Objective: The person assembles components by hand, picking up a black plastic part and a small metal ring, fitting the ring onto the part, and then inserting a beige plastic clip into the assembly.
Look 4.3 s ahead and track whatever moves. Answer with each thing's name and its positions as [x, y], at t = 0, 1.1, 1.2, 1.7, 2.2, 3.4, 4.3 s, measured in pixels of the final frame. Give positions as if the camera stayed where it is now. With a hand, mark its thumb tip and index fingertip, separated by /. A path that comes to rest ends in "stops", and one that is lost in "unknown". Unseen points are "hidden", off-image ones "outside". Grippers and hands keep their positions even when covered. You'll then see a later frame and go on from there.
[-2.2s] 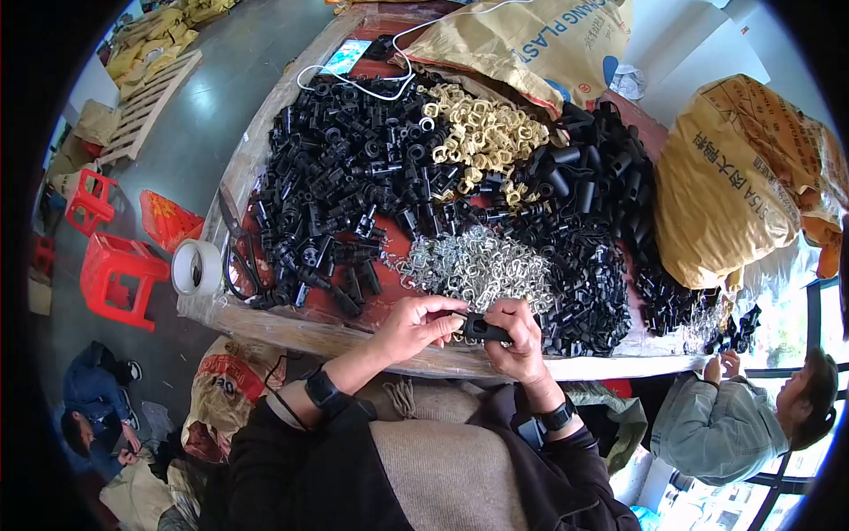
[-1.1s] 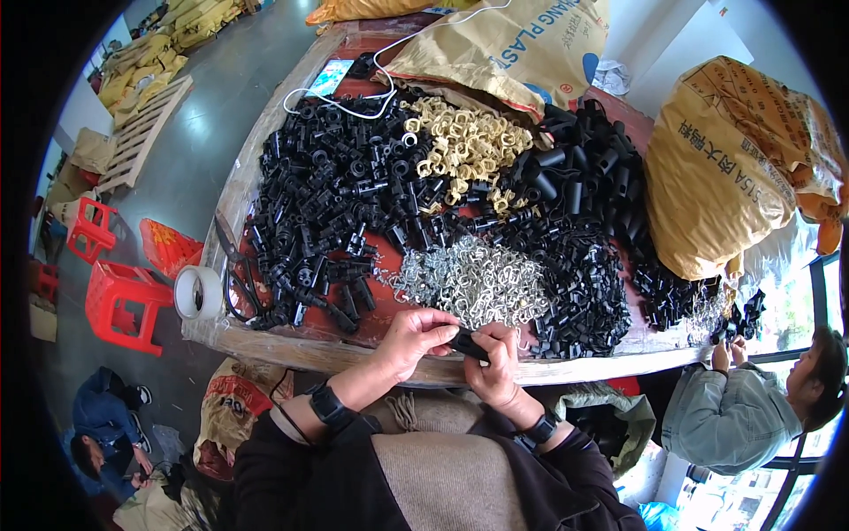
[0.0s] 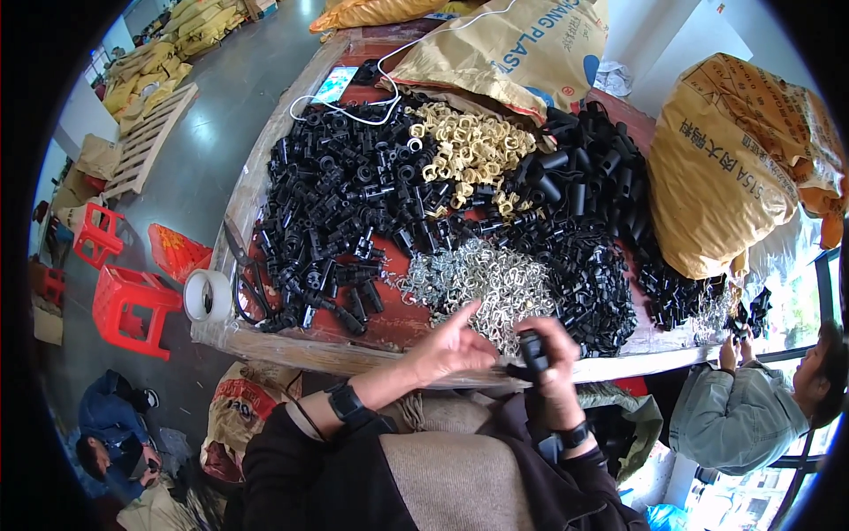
black plastic inner part: hidden hidden [408, 219] [424, 300] [439, 317] [447, 310] [463, 307]
left hand: [485, 357]/[477, 305] [414, 230]/[424, 219] [403, 228]/[410, 211] [420, 300]/[425, 283] [450, 328]/[451, 317] [446, 305]/[460, 304] [454, 313]/[464, 304]
right hand: [547, 364]/[533, 326] [434, 328]/[436, 325] [432, 325]/[436, 326] [450, 336]/[453, 333] [460, 324]/[461, 319] stops

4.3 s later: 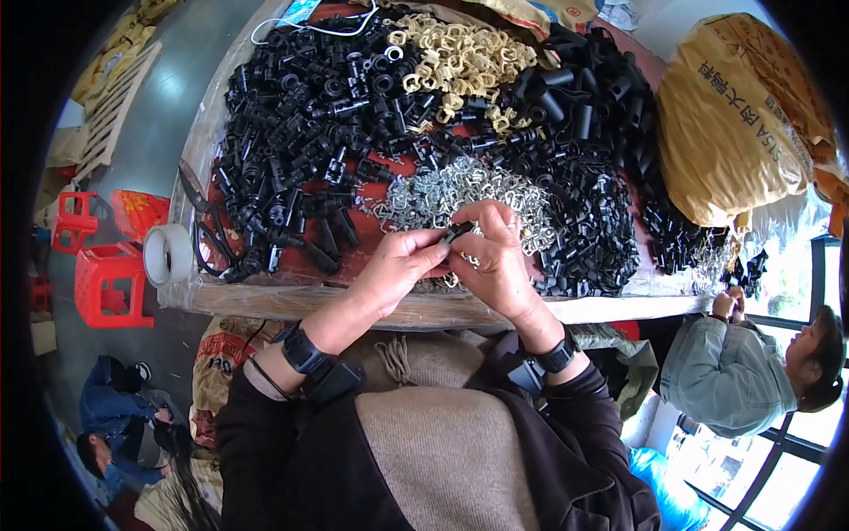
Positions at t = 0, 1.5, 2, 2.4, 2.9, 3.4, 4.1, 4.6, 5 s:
black plastic inner part: [454, 236] [423, 201] [417, 206] [423, 186] [445, 221] [436, 226] [459, 237] [463, 248] [457, 242]
beige plastic clip: hidden hidden hidden [500, 141] [444, 246] [420, 249] [437, 262] stops
small metal ring: hidden hidden hidden hidden hidden hidden [495, 236] [474, 244] [469, 247]
left hand: [444, 243]/[454, 233] [405, 200]/[413, 202] [403, 202]/[410, 204] [406, 190]/[415, 191] [429, 221]/[436, 225] [420, 221]/[425, 223] [442, 236]/[454, 234] [445, 244]/[463, 247] [441, 243]/[455, 244]
right hand: [458, 259]/[459, 252] [529, 255]/[536, 247] [516, 144]/[525, 130] [495, 157]/[504, 141] [463, 259]/[465, 238] [532, 242]/[540, 238] [502, 233]/[503, 233] [480, 250]/[480, 242] [477, 243]/[476, 245]

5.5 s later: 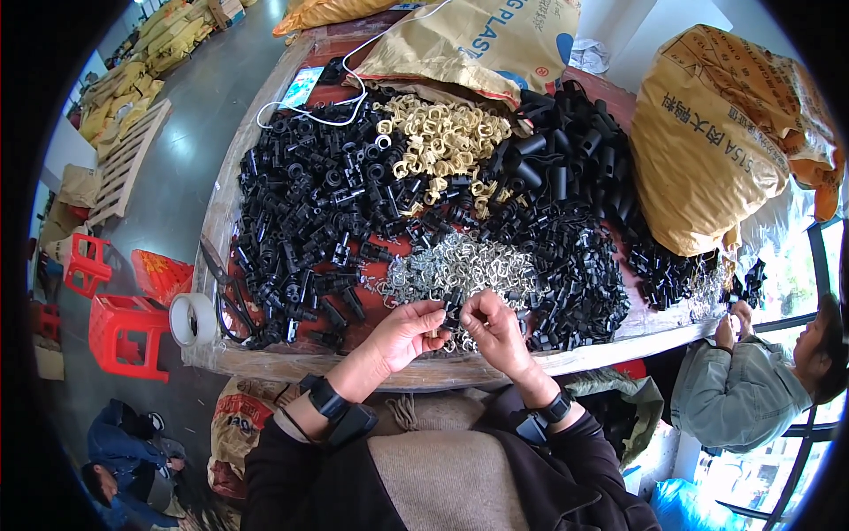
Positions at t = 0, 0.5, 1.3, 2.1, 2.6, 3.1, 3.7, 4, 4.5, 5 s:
black plastic inner part: [452, 312] [454, 317] [429, 288] [437, 290] [450, 312] [452, 326] [454, 331] [454, 330] [443, 310] [463, 309]
beige plastic clip: hidden hidden [422, 316] [442, 324] [456, 329] [454, 328] [455, 323] [452, 339] [446, 317] [461, 318]
right hand: [464, 315]/[470, 315] [466, 324]/[469, 324] [445, 333]/[452, 324] [433, 336]/[428, 320] [465, 322]/[462, 316] [461, 322]/[463, 315] [459, 318]/[467, 312] [466, 324]/[473, 313] [517, 293]/[516, 286] [475, 315]/[473, 297]

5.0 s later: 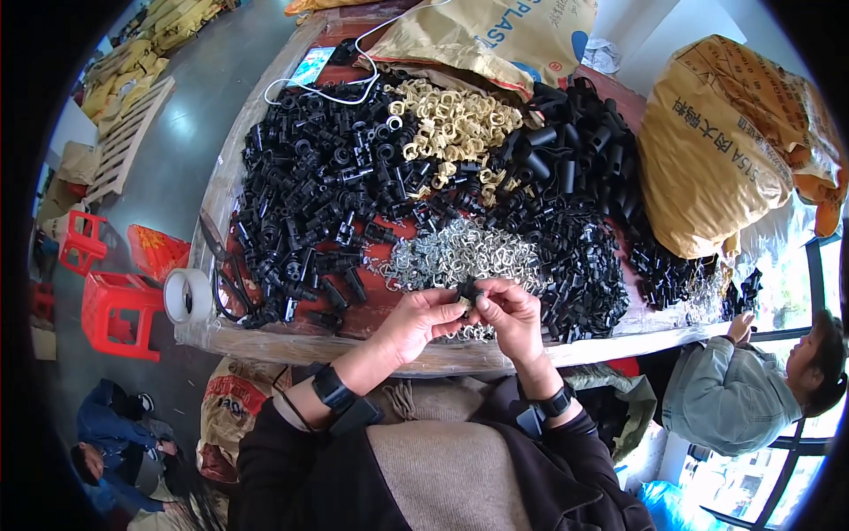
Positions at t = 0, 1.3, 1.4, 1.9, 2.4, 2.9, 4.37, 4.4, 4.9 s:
black plastic inner part: [467, 295] [441, 304] [438, 299] [438, 262] [431, 282] [434, 284] [439, 305] [440, 304] [447, 303]
beige plastic clip: [464, 304] hidden hidden hidden [415, 281] [420, 282] hidden hidden hidden
black plastic sleeve: hidden [563, 183] [550, 184] [476, 270] [478, 304] [512, 291] [460, 313] [461, 312] [455, 325]
left hand: [457, 304]/[467, 299] [445, 299]/[452, 302] [440, 295]/[447, 295] [426, 269]/[432, 259] [414, 287]/[424, 270] [420, 287]/[429, 276] [438, 297]/[441, 294] [438, 297]/[441, 293] [447, 305]/[450, 293]
right hand: [480, 302]/[478, 283] [556, 185]/[568, 182] [544, 188]/[558, 186] [474, 285]/[482, 257] [492, 295]/[489, 268] [539, 264]/[500, 256] [487, 272]/[462, 266] [488, 273]/[463, 266] [473, 352]/[433, 284]

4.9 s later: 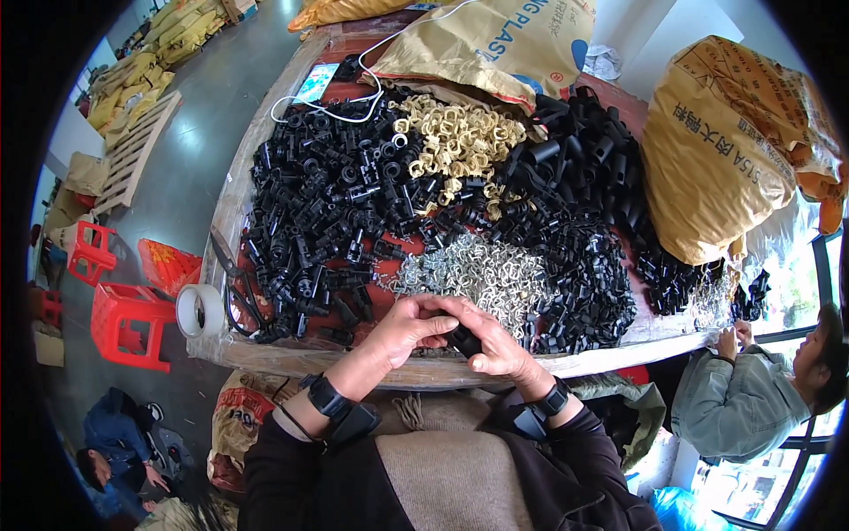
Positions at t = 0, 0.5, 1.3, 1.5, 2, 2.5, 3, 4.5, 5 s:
black plastic sleeve: [463, 339] [477, 336] [464, 368] [454, 369] hidden hidden hidden hidden hidden
black plastic inner part: hidden hidden hidden hidden hidden [396, 246] [387, 281] [445, 315] [450, 325]
left hand: [455, 319]/[458, 307] [473, 355]/[474, 303] [463, 286]/[470, 272] [455, 290]/[470, 279] [396, 264]/[393, 239] [383, 263]/[387, 240] [386, 292]/[395, 274] [430, 316]/[446, 309] [442, 333]/[453, 325]
right hand: [480, 365]/[440, 299] [511, 343]/[456, 294] [488, 371]/[444, 345] [477, 375]/[435, 351] [613, 396]/[610, 393] [492, 358]/[495, 354] [438, 339]/[442, 338] [450, 334]/[450, 331] [453, 340]/[455, 339]

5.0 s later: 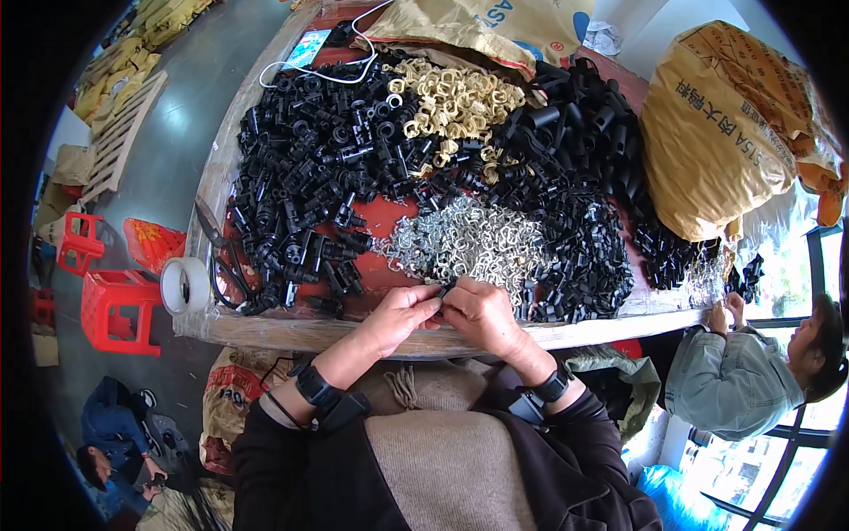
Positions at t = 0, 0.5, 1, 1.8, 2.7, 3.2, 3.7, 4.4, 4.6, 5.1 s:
black plastic inner part: [446, 291] [445, 289] [446, 285] [449, 296] [454, 305] [449, 302] [443, 280] [447, 273] [446, 274] [453, 283]
small metal ring: hidden hidden hidden hidden hidden hidden [486, 264] [460, 281] [459, 284] [457, 296]
left hand: [437, 299]/[449, 291] [437, 301]/[447, 297] [434, 295]/[445, 293] [433, 303]/[443, 298] [436, 307]/[446, 309] [434, 307]/[447, 305] [429, 290]/[436, 290] [433, 283]/[441, 272] [433, 284]/[441, 273] [439, 292]/[450, 288]
right hand: [449, 307]/[451, 306] [446, 308]/[448, 305] [445, 303]/[446, 297] [451, 336]/[447, 309] [457, 345]/[451, 320] [474, 296]/[474, 274] [492, 262]/[488, 265] [465, 283]/[462, 284] [467, 283]/[465, 284] [463, 296]/[467, 292]

